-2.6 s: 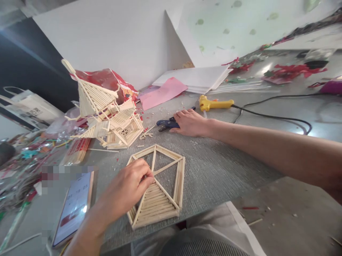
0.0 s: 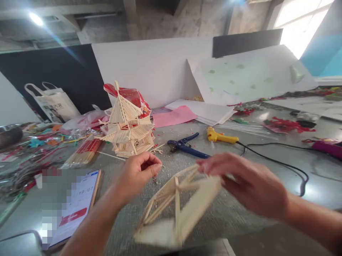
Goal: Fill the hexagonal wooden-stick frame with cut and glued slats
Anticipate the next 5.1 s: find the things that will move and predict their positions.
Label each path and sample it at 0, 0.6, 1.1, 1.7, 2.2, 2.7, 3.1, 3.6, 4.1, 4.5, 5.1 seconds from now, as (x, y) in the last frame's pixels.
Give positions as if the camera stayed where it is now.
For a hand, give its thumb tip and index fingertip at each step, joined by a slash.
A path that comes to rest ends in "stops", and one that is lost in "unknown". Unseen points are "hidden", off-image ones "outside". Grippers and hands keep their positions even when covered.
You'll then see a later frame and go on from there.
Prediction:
hexagonal wooden-stick frame: (177, 205) (185, 165) (174, 166) (176, 167) (175, 166) (175, 166) (175, 166) (175, 165) (176, 163) (177, 162) (178, 161)
tiny wooden stick piece: hidden hidden hidden hidden hidden hidden (163, 162) (153, 163) (143, 163) (141, 164) (143, 167)
left hand: (161, 167)/(160, 169) (158, 161)/(157, 162) (149, 164)/(147, 165) (168, 168)/(169, 171) (167, 170)/(169, 172) (166, 172)/(170, 174) (159, 168)/(164, 162) (150, 169)/(150, 166) (142, 169)/(139, 165) (141, 169)/(138, 166) (143, 172)/(140, 168)
right hand: (219, 180)/(208, 175) (178, 142)/(174, 136) (188, 137)/(182, 145) (182, 142)/(178, 145) (182, 143)/(179, 145) (182, 143)/(178, 144) (183, 142)/(179, 144) (184, 141)/(180, 141) (187, 140)/(184, 142) (189, 139)/(184, 141) (191, 138)/(188, 141)

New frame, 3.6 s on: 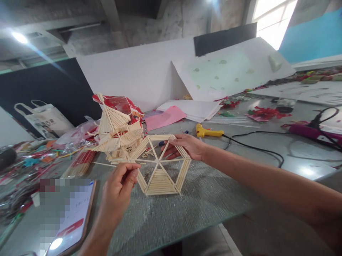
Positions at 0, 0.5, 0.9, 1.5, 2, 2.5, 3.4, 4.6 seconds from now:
hexagonal wooden-stick frame: (160, 164) (161, 162) (162, 161) (161, 160) (157, 153) (160, 208) (162, 204) (164, 211)
tiny wooden stick piece: (140, 166) (131, 167) (129, 168) (131, 170) (114, 167) hidden hidden hidden
left hand: (137, 171)/(138, 168) (130, 173)/(128, 169) (128, 173)/(127, 170) (131, 175)/(129, 172) (113, 173)/(112, 169) (152, 179)/(156, 183) (156, 190)/(160, 194) (135, 186)/(134, 190)
right hand: (168, 141)/(165, 142) (171, 139)/(169, 141) (173, 139)/(168, 141) (173, 137)/(171, 140) (172, 149)/(169, 150) (201, 245)/(183, 241) (175, 190)/(168, 193) (165, 171)/(164, 173)

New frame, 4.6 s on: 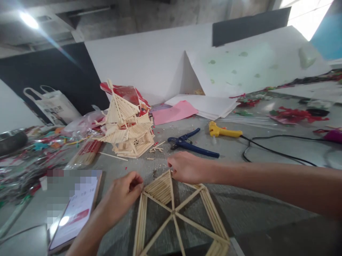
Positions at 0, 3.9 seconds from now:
hexagonal wooden-stick frame: (175, 215) (169, 184)
right hand: (176, 171)/(174, 172) (196, 147)/(197, 152)

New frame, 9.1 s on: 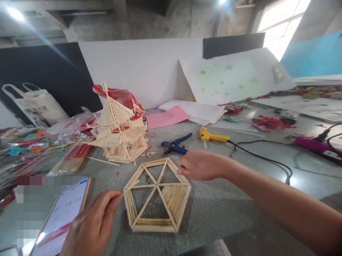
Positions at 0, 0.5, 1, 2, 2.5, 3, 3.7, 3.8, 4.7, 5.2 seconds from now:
thin wooden slat: (127, 191) hidden hidden (168, 197) (166, 199) (163, 208) (165, 208) (164, 209) (163, 211) (164, 206)
right hand: (179, 169)/(187, 173) (175, 164)/(177, 168) (176, 158)/(178, 161) (173, 163)/(167, 167) (172, 163)/(167, 168) (171, 163)/(167, 167) (173, 161)/(169, 165) (174, 159)/(170, 163) (184, 192)/(175, 186) (182, 174)/(181, 180)

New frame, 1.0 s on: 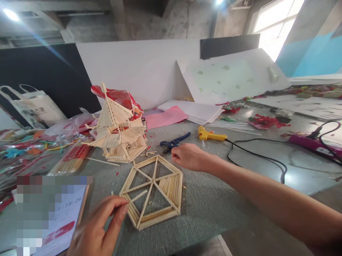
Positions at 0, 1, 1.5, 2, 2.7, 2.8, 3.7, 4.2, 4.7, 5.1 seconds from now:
thin wooden slat: hidden (167, 195) (166, 197) (163, 206) (164, 206) (164, 207) (163, 209) (164, 204) (162, 200) (162, 202)
right hand: (175, 157)/(177, 160) (172, 162)/(166, 166) (171, 163)/(166, 167) (170, 162)/(166, 167) (172, 160)/(168, 164) (172, 158)/(169, 162) (183, 190)/(174, 184) (181, 172)/(180, 179) (179, 170)/(178, 177) (171, 189)/(173, 193)

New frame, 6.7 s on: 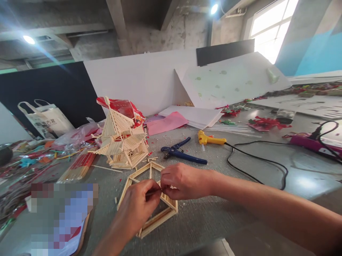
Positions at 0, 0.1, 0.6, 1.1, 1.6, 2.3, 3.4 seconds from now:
blue-handled cutters: (179, 152) (179, 152) (179, 152) (166, 153) (163, 170) (162, 171) (160, 168)
thin wooden slat: (161, 188) (161, 188) (147, 181) (136, 172) (134, 168) (135, 161) (135, 161)
left hand: (159, 192)/(162, 197) (158, 190)/(160, 195) (149, 180)/(149, 184) (137, 173)/(138, 175) (133, 170)/(134, 170) (133, 169)/(131, 165) (137, 168)/(132, 165)
right hand: (167, 191)/(166, 193) (167, 186)/(167, 187) (186, 160)/(181, 148) (181, 159)/(177, 155) (182, 180)/(175, 175) (175, 181)/(176, 179) (175, 176)/(179, 178)

